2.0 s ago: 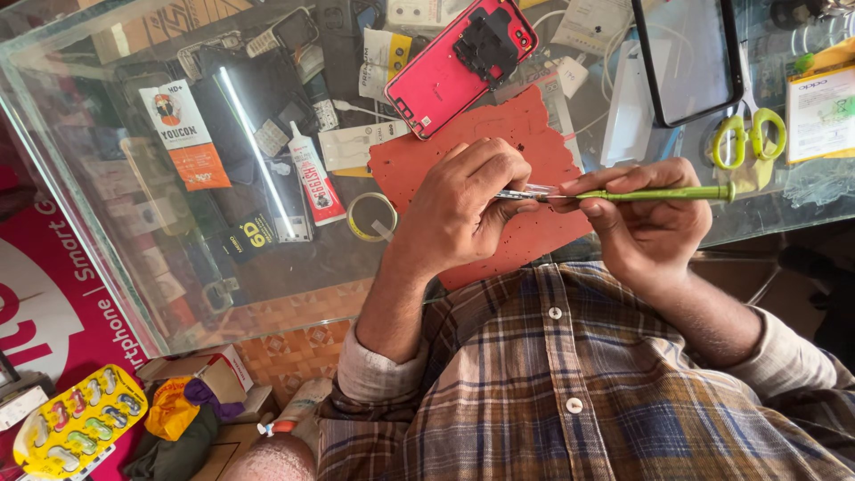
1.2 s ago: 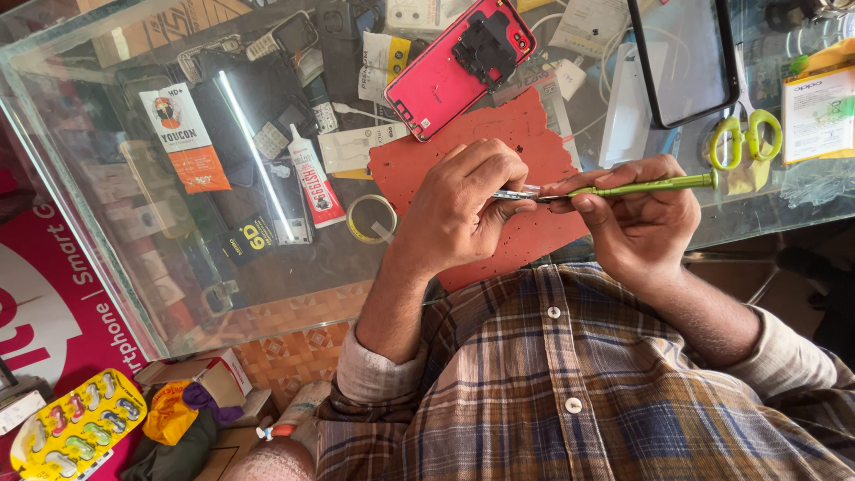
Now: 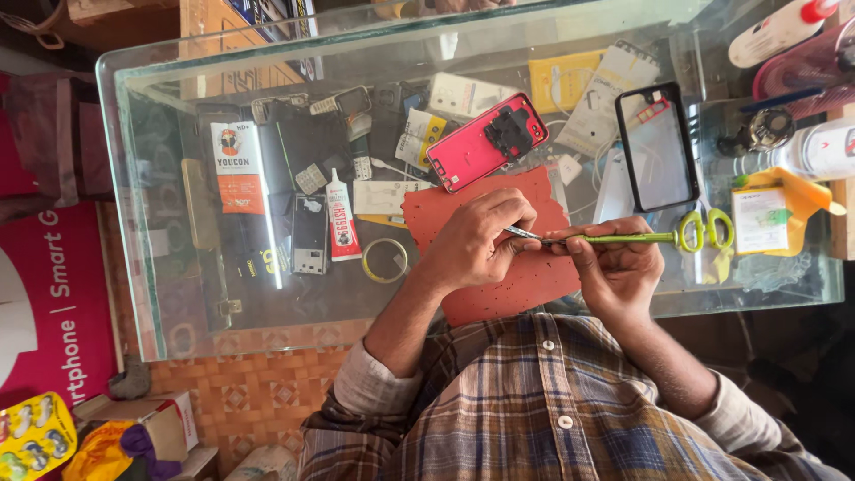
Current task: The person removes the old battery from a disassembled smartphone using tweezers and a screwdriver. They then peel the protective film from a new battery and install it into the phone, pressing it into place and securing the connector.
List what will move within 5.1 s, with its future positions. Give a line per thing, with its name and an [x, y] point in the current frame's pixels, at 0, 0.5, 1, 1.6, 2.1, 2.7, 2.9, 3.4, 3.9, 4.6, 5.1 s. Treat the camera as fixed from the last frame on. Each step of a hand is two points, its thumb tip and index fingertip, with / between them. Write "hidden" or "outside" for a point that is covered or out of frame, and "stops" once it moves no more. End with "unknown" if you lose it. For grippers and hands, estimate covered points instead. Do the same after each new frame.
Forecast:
opened smartphone body: [540, 238] [507, 249] [505, 243] [517, 229] [521, 228] [523, 223] [523, 223] [523, 221] [534, 217] stops
green screwdriver: [615, 239] [574, 256] [570, 246] [586, 230] [590, 228] [589, 222] [588, 222] [590, 220] [607, 214] stops
left hand: [540, 244]/[523, 226] [507, 257]/[485, 238] [504, 250]/[484, 232] [519, 236]/[498, 217] [522, 233]/[502, 214] [525, 229]/[505, 209] [526, 228]/[506, 208] [526, 228]/[507, 208] [537, 221]/[519, 203] [540, 216]/[525, 197] [536, 216]/[524, 198]
right hand: [575, 240]/[591, 230] [547, 250]/[566, 239] [545, 244]/[564, 233] [556, 230]/[573, 221] [559, 228]/[576, 219] [560, 224]/[576, 215] [559, 224]/[575, 215] [560, 224]/[576, 215] [569, 220]/[586, 209] stops

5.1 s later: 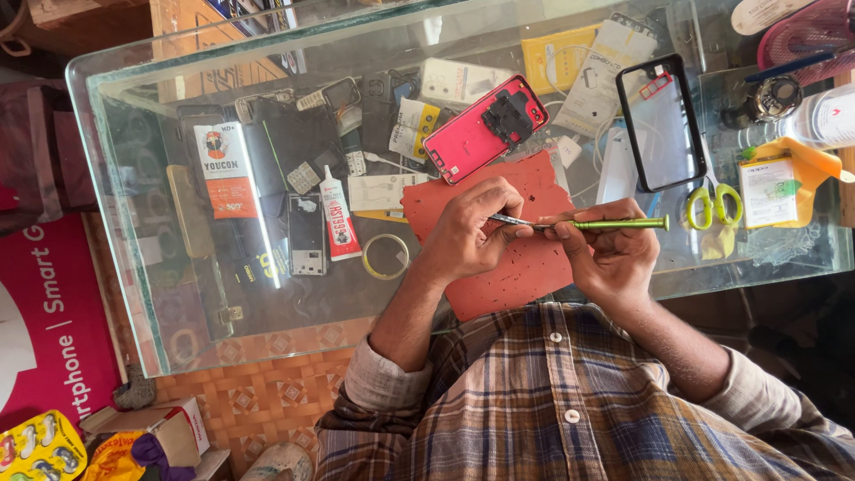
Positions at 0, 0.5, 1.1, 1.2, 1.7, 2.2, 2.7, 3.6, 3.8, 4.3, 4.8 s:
opened smartphone body: [529, 224] [528, 223] [526, 222] [526, 222] [528, 223] [554, 223] [571, 248] [576, 241] [575, 241] [557, 213] [551, 216]
green screwdriver: [604, 224] [602, 223] [601, 222] [601, 222] [600, 222] [633, 161] stops
white battery with yellow edges: hidden hidden hidden hidden hidden hidden [577, 249] [585, 263] [583, 263] [563, 234] [552, 232]
left hand: [529, 230]/[515, 212] [530, 229]/[513, 212] [528, 228]/[508, 213] [528, 228]/[509, 211] [531, 228]/[509, 213] [540, 234]/[522, 202] [522, 237]/[541, 241] [573, 249]/[580, 208] [568, 249]/[577, 208] [519, 196]/[580, 169] [520, 197]/[558, 191]
right hand: [565, 227]/[582, 215] [563, 227]/[581, 215] [560, 226]/[578, 213] [559, 226]/[578, 213] [561, 226]/[578, 214] [623, 188]/[639, 176] [594, 228]/[574, 222] [603, 283]/[595, 246] [602, 285]/[596, 243] [572, 247]/[568, 221] [579, 197]/[581, 187]

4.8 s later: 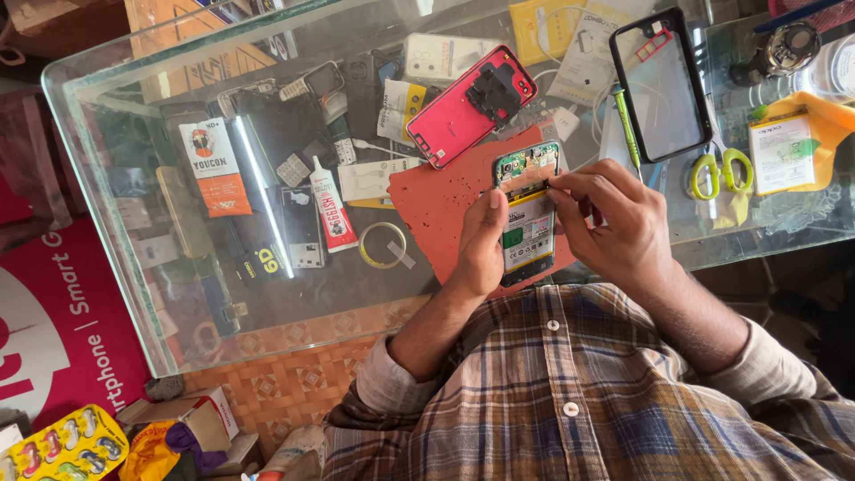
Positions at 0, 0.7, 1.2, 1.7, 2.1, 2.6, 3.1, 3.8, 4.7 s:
opened smartphone body: [526, 214] [523, 213] [505, 200] [505, 202] [513, 200] [520, 193] [538, 197] [561, 205] [506, 197]
white battery with yellow edges: [528, 231] [524, 230] [509, 214] [507, 215] [516, 211] [524, 206] [541, 209] [562, 217] [511, 209]
left hand: [490, 194]/[536, 183] [482, 178]/[541, 171] [465, 167]/[517, 151] [469, 168]/[517, 158] [477, 167]/[525, 158] [527, 173]/[539, 152] [547, 180]/[553, 158] [566, 186]/[574, 171] [455, 170]/[513, 144]
right hand: [555, 191]/[556, 180] [551, 197]/[558, 185] [510, 260]/[511, 244] [507, 267]/[509, 248] [515, 256]/[524, 242] [716, 110]/[730, 111] unknown

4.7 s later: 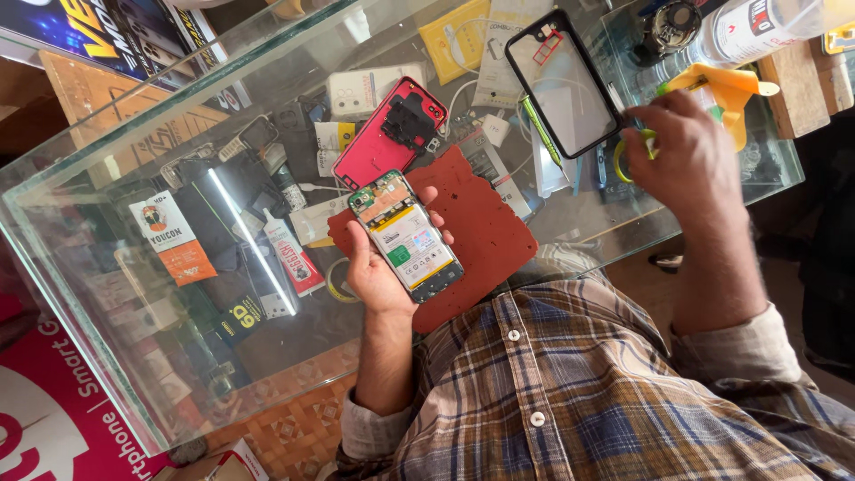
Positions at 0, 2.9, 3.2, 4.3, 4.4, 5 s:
opened smartphone body: [405, 237] [442, 197] [385, 243] [357, 236] [361, 232] [359, 227]
white battery with yellow edges: [412, 247] [450, 208] [399, 259] [369, 241] stops
black tweezers: hidden hidden [491, 313] [465, 329] [472, 329] [497, 270]
left hand: [345, 222]/[399, 183] [375, 182]/[438, 143] [320, 232]/[396, 195] [307, 220]/[368, 195] [335, 222]/[376, 200] [338, 231]/[370, 179]
right hand: [630, 132]/[635, 120] [731, 120]/[755, 97] [457, 309]/[449, 307] [422, 310]/[427, 300] [431, 292]/[435, 284] [458, 274]/[452, 267]

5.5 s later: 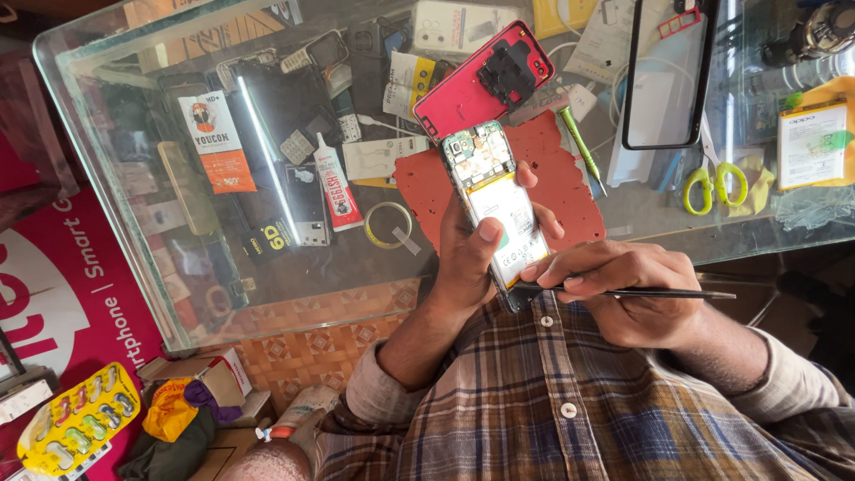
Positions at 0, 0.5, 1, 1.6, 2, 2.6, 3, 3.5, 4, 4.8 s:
opened smartphone body: [497, 214] [488, 213] [475, 214] [487, 213] [489, 210] [481, 217] [453, 197] [491, 197] [500, 202] [500, 202]
white battery with yellow edges: [508, 230] [500, 213] [489, 213] [503, 209] [508, 209] [543, 185] [579, 164] [594, 188] [603, 240] [615, 261]
black tweezers: [628, 291] [620, 334] [611, 253] [689, 108] stops
left hand: [486, 222]/[508, 164] [492, 213]/[485, 162] [503, 221]/[467, 159] [537, 226]/[469, 156] [543, 239]/[469, 162] [509, 228]/[492, 186] [463, 194]/[453, 161] [491, 184]/[463, 152] [549, 308]/[542, 233] [533, 278]/[538, 255]
right hand: [578, 277]/[580, 283] [550, 283]/[586, 284] [604, 245]/[633, 230] [582, 237]/[583, 194] [555, 250]/[540, 212] [584, 191]/[569, 190] [626, 172]/[595, 174] [644, 197]/[620, 200] [630, 223]/[604, 222] [614, 266]/[652, 260]

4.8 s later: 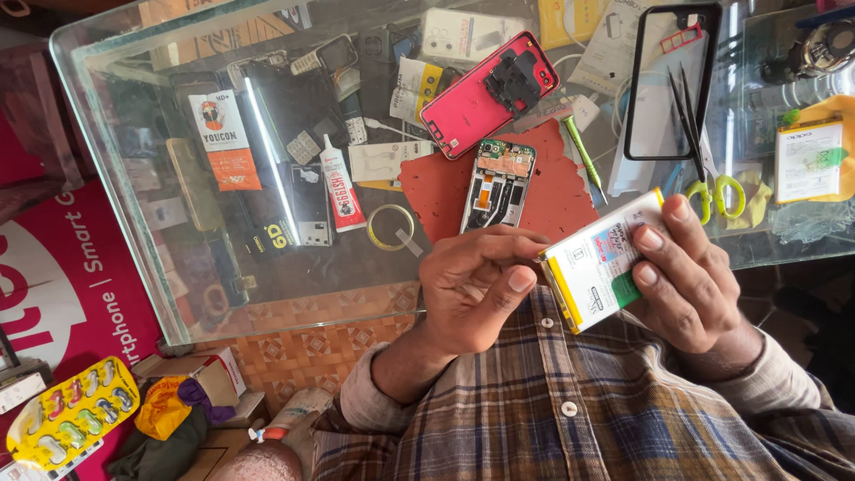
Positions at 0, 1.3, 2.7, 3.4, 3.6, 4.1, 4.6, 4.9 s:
white battery with yellow edges: [609, 259] [544, 242] [553, 331] [572, 288] [578, 292] [607, 302] [589, 290] [566, 251]
left hand: [530, 271]/[536, 249] [572, 284]/[517, 208] [566, 334]/[575, 295] [597, 350]/[614, 325] [591, 344]/[612, 331] [588, 333]/[610, 312] [545, 298]/[576, 278] [526, 242]/[563, 218]
right hand: [609, 264]/[644, 257] [551, 296]/[579, 271] [623, 302]/[612, 304] [618, 344]/[648, 349] [622, 349]/[645, 356] [616, 330]/[613, 343] [612, 310]/[618, 321] [607, 258]/[637, 227]

